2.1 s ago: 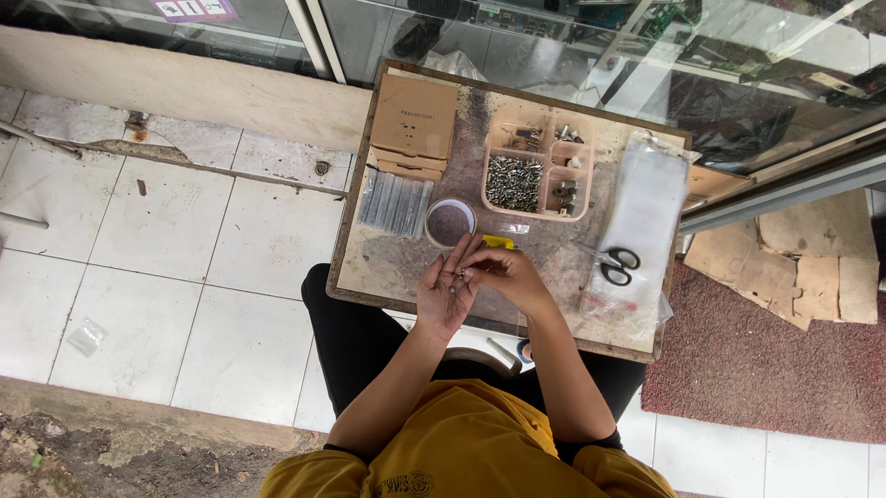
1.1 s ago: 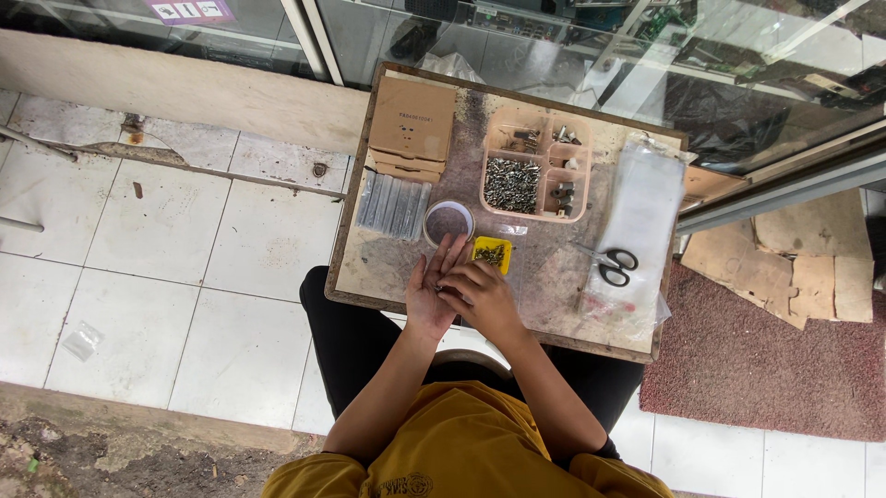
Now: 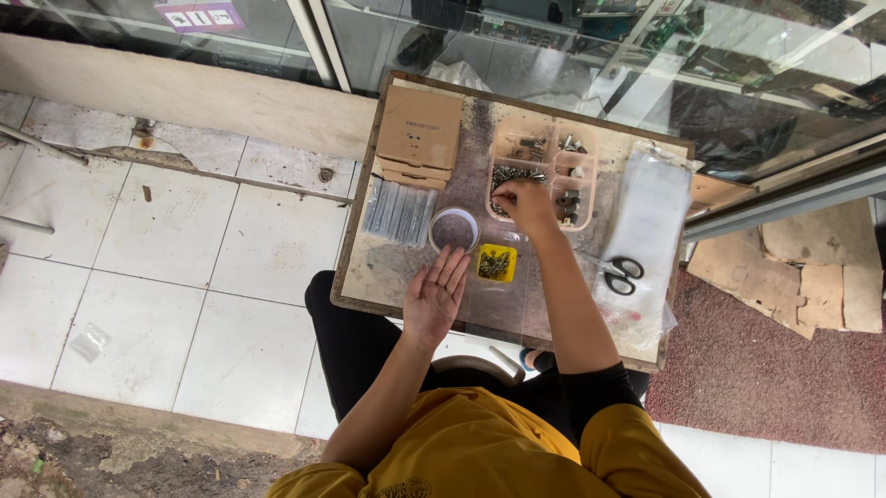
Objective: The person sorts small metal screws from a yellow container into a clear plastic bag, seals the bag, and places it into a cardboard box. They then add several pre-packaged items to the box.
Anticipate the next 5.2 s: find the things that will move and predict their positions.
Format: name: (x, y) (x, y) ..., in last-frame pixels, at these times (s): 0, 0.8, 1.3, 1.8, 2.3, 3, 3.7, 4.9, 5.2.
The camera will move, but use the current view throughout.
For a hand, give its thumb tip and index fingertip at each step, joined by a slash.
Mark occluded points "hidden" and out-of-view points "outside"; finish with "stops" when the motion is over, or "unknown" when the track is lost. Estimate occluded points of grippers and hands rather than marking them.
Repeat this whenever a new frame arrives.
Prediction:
small yellow container: (497, 263) (497, 263) (502, 262) (537, 271) (527, 274) (580, 277) (579, 279) (563, 295) (563, 295)
clear plastic bag: (497, 290) (497, 290) (497, 290) (513, 299) (513, 297) (513, 297) (510, 292) (518, 296) (510, 300)
roll of clear tape: (454, 231) (454, 231) (454, 231) (493, 251) (481, 244) (459, 222) stops
bunch of small metal screws: (494, 264) (494, 264) (494, 264) (529, 272) (519, 275) (574, 279) (572, 280) (558, 296) (558, 296)
left hand: (423, 269)/(447, 248) (418, 270)/(440, 249) (477, 297)/(487, 292) (494, 330)/(498, 304) (482, 266)/(478, 260) (450, 249)/(461, 233) (494, 327)/(504, 309) (483, 313)/(477, 325) (495, 326)/(478, 337)
right hand: (496, 202)/(494, 197) (498, 203)/(497, 196) (494, 274)/(497, 238) (528, 293)/(549, 249) (522, 294)/(537, 255) (571, 297)/(594, 266) (565, 296)/(592, 274) (480, 322)/(503, 307) (490, 320)/(500, 305)

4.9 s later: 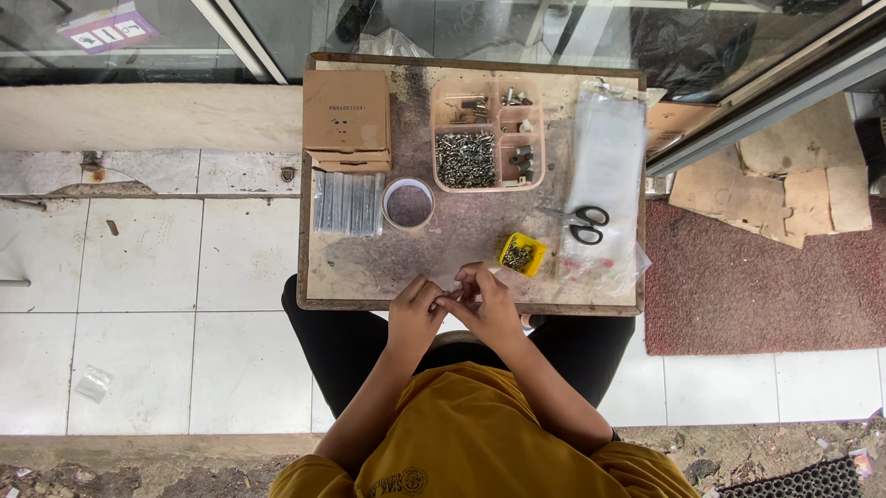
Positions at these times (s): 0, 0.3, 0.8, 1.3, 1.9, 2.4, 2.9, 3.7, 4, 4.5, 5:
small yellow container: (522, 255) (522, 255) (522, 255) (522, 255) (522, 255) (512, 270) (478, 313) (476, 248) (483, 207) (484, 195) (523, 220)
clear plastic bag: (471, 268) (464, 273) (466, 274) (458, 258) (438, 252) (442, 250) (440, 255) (455, 248) (462, 232) (458, 226) (436, 224)
bunch of small metal screws: (518, 257) (518, 257) (518, 257) (518, 257) (518, 257) (509, 272) (476, 315) (473, 249) (466, 248) (457, 246) (448, 245)
left hand: (444, 290)/(439, 304) (459, 301)/(442, 315) (442, 296)/(448, 293) (434, 290)/(447, 266) (452, 292)/(466, 263) (444, 295)/(463, 257) (448, 295)/(462, 260) (449, 240)/(461, 214) (458, 200)/(474, 182) (448, 194)/(463, 179) (398, 205)/(416, 190)
right hand: (440, 301)/(460, 281) (451, 296)/(458, 280) (466, 286)/(462, 285) (460, 296)/(451, 290) (485, 291)/(473, 281) (499, 287)/(518, 247) (478, 339)/(485, 270) (474, 265)/(458, 192) (471, 210)/(460, 166) (462, 174)/(486, 209) (512, 246)/(524, 194)

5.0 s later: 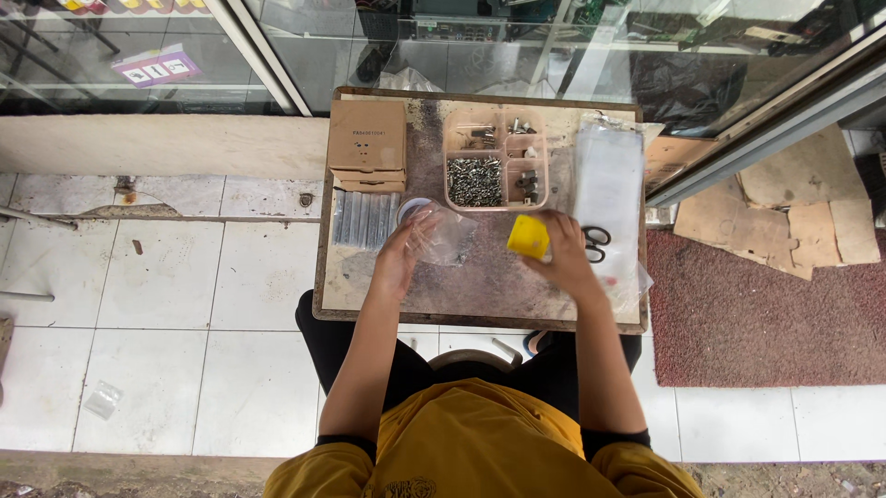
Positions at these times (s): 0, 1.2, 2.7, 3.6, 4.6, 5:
small yellow container: (529, 237) (601, 194) stops
clear plastic bag: (447, 238) (460, 272) (473, 257) (480, 236) (477, 257) (474, 259)
bunch of small metal screws: (458, 257) (463, 285) (476, 285) stops
left hand: (412, 221)/(429, 208) (446, 246)/(474, 241) (457, 278)/(459, 274) (473, 295)/(474, 275) (468, 259)/(460, 245) (461, 245)/(459, 233)
right hand: (519, 262)/(530, 213) (468, 273)/(468, 267) (495, 278)/(491, 274) (493, 286)/(487, 278) (483, 238)/(491, 232) (499, 251)/(503, 249)

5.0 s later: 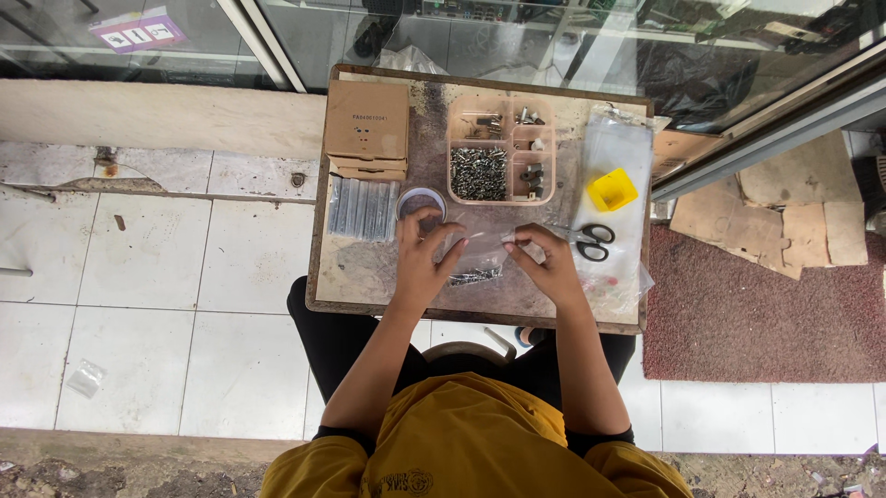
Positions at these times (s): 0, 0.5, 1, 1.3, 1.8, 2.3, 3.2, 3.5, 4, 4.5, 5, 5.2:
clear plastic bag: (478, 255) (475, 260) (482, 269) (484, 269) (472, 263) (457, 255) (482, 263) (476, 274) (477, 244) stops
bunch of small metal screws: (475, 277) (471, 285) (478, 296) (472, 289) (461, 277) (451, 265) (484, 280) (479, 290) (473, 288) (477, 289) (481, 289) (474, 288)
left hand: (465, 240)/(464, 228) (466, 266)/(462, 261) (468, 282)/(448, 275) (470, 278)/(449, 268) (472, 262)/(458, 256) (434, 259)/(426, 233) (470, 277)/(469, 269) (461, 286)/(458, 284) (459, 278)/(445, 260) (469, 293)/(464, 284) (458, 283)/(452, 285) (459, 283)/(452, 284)
right hand: (503, 247)/(508, 245) (490, 280)/(485, 276) (497, 285)/(521, 284) (495, 285)/(524, 277) (474, 254)/(479, 240) (471, 248)/(474, 245) (497, 273)/(499, 279) (493, 279)/(498, 278) (472, 303)/(476, 274) (478, 296)/(478, 284) (506, 278)/(510, 280) (486, 297)/(484, 290)

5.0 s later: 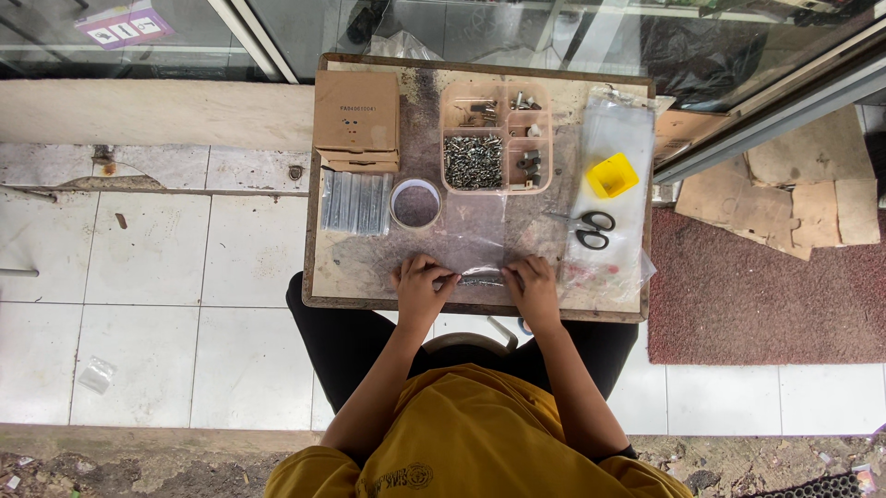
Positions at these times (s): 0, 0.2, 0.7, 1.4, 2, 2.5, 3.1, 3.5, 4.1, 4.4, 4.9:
left hand: (455, 275)/(449, 277) (456, 275)/(449, 276) (467, 290)/(467, 276) (455, 275)/(451, 275) (455, 274)/(454, 273) (451, 267)/(447, 263) (461, 280)/(457, 275) (459, 273)/(447, 273) (461, 281)/(464, 263) (457, 281)/(461, 260) (454, 281)/(451, 272)
right hand: (504, 269)/(508, 271) (483, 289)/(481, 282) (480, 286)/(480, 278) (480, 286)/(481, 279) (486, 274)/(481, 268) (479, 280)/(479, 273) (481, 285)/(482, 275) (486, 274)/(492, 274) (468, 282)/(465, 276) (470, 283)/(462, 273) (484, 284)/(484, 274)

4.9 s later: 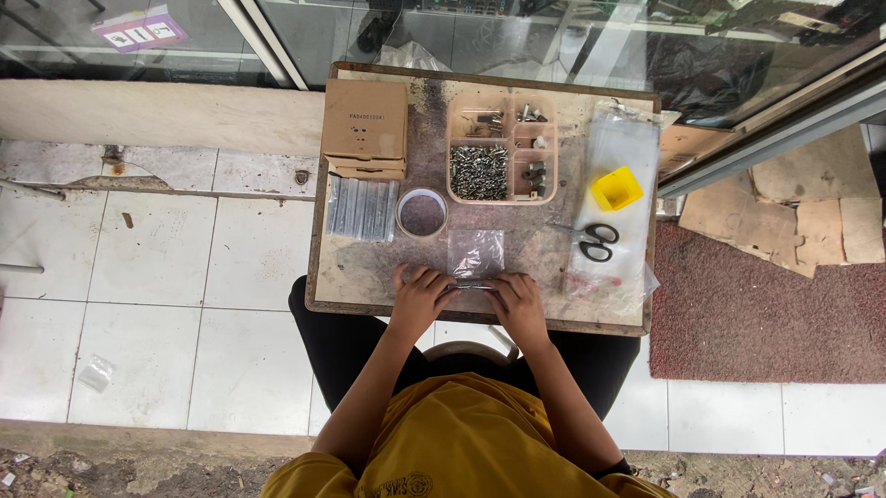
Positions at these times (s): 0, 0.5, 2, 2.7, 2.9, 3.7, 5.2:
left hand: (457, 289)/(454, 280) (455, 278)/(450, 278) (458, 277)/(452, 276) (462, 280)/(460, 271) (461, 278)/(459, 270) (466, 273)/(465, 269) (444, 236)/(436, 214)
right hand: (487, 292)/(486, 283) (493, 279)/(492, 277) (490, 283)/(490, 279) (484, 289)/(486, 274) (487, 285)/(489, 275) (494, 266)/(499, 261) (596, 255)/(601, 236)

